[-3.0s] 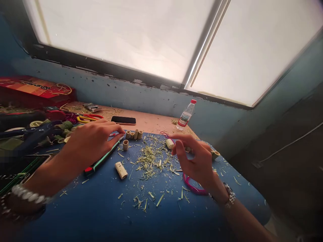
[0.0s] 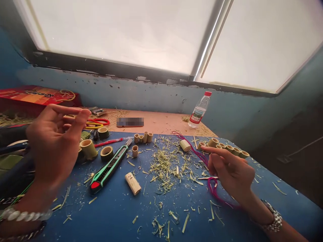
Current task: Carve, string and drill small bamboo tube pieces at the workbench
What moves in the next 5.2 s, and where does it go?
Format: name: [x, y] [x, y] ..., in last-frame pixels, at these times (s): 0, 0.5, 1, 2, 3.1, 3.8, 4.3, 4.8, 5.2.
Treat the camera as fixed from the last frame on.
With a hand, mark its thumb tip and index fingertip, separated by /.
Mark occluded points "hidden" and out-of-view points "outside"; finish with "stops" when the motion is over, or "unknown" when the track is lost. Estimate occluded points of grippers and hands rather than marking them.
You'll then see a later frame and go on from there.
green and black utility knife: [110, 167] [110, 167] [110, 167] [119, 148] [159, 173] [197, 162] [206, 155] [214, 151] [216, 152]
pale bamboo piece with carved marks: [133, 184] [133, 184] [133, 184] [133, 184] [133, 184] [133, 184] [134, 184] [134, 170] [133, 177]
left hand: [87, 111]/[84, 117] [100, 118]/[104, 130] unknown
right hand: [211, 156]/[201, 149] [227, 159]/[212, 153] [243, 159]/[242, 157] [227, 160]/[218, 161] [203, 165]/[190, 168] [204, 182]/[188, 156] [207, 157]/[203, 159] [210, 155]/[205, 152] [211, 154]/[206, 152]

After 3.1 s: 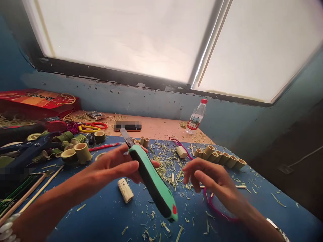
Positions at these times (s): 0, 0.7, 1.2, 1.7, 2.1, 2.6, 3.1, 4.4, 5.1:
green and black utility knife: [150, 178] [191, 168] [199, 161] [206, 157] [208, 158] [206, 159] [227, 150] [232, 152] [236, 153]
pale bamboo piece with carved marks: [126, 191] [126, 191] [126, 191] [127, 176] [126, 183] stops
left hand: [142, 160]/[149, 156] [150, 182]/[151, 182] [121, 195]/[135, 186] [132, 178]/[128, 178] [118, 145]/[112, 155] [105, 146]/[113, 144] [120, 155]/[124, 154] [122, 155]/[127, 148] [112, 145]/[120, 143]
right hand: [196, 171]/[184, 174] [197, 190]/[183, 162] [200, 163]/[197, 166] [203, 161]/[199, 158] [205, 161]/[201, 158] [204, 159]/[202, 160] [211, 153]/[217, 152] [235, 150]/[224, 153] [227, 153]/[228, 151]

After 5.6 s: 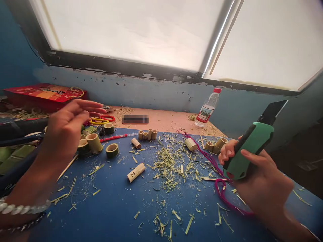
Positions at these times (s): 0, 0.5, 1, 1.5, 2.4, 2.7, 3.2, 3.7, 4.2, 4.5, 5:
green and black utility knife: [252, 145] [250, 144] [249, 146] [241, 148] [244, 141] outside hidden [253, 125] [199, 125] [192, 135] [190, 140]
left hand: [90, 114]/[101, 108] [83, 120]/[92, 108] [88, 122]/[98, 113] [105, 133]/[93, 132] [62, 114]/[64, 101] [89, 110]/[91, 108] unknown
right hand: [237, 151]/[235, 148] [235, 151]/[235, 145] [235, 152]/[234, 147] [228, 151]/[227, 153] [231, 145]/[234, 146] outside/[318, 134] outside [226, 128]/[221, 127] [185, 131]/[182, 135] [181, 138]/[180, 141] [180, 142]/[179, 146]

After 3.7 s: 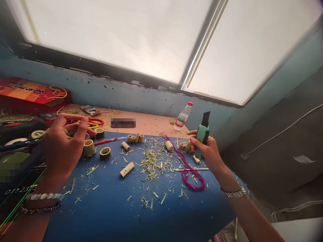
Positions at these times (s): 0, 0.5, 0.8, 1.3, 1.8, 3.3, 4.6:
green and black utility knife: [202, 136] [174, 134] [170, 140] [169, 143] [166, 142] [136, 116] [152, 136]
right hand: [189, 138]/[187, 136] [165, 138]/[163, 140] [162, 143]/[162, 144] [162, 145]/[161, 148] [160, 145]/[159, 147] [135, 120]/[132, 120] [145, 140]/[143, 142]

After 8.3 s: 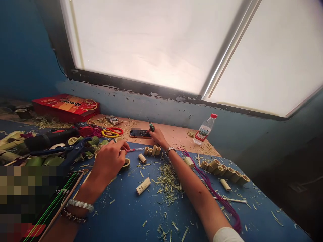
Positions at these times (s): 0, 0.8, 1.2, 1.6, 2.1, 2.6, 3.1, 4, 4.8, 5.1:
green and black utility knife: [152, 127] [153, 128] [148, 126] [153, 123] [171, 135] [203, 160] [177, 137] [157, 130] stops
right hand: [151, 132]/[148, 131] [151, 132]/[150, 131] [147, 132]/[145, 130] [151, 129]/[149, 128] [167, 139]/[165, 138] [192, 160]/[190, 161] [172, 143]/[167, 140] [153, 133]/[153, 132] stops

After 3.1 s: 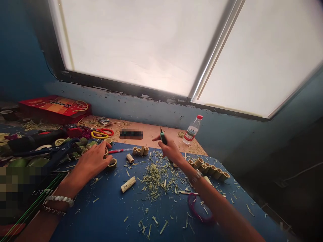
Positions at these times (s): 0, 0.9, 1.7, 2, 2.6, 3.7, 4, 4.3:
green and black utility knife: [163, 138] [147, 131] [147, 132] [147, 132] [146, 132] [143, 133] [146, 132] [143, 133]
right hand: [158, 144]/[154, 141] [143, 135]/[143, 134] [145, 136]/[143, 134] [145, 135]/[143, 133] [145, 135]/[143, 134] [144, 138]/[140, 135] stops

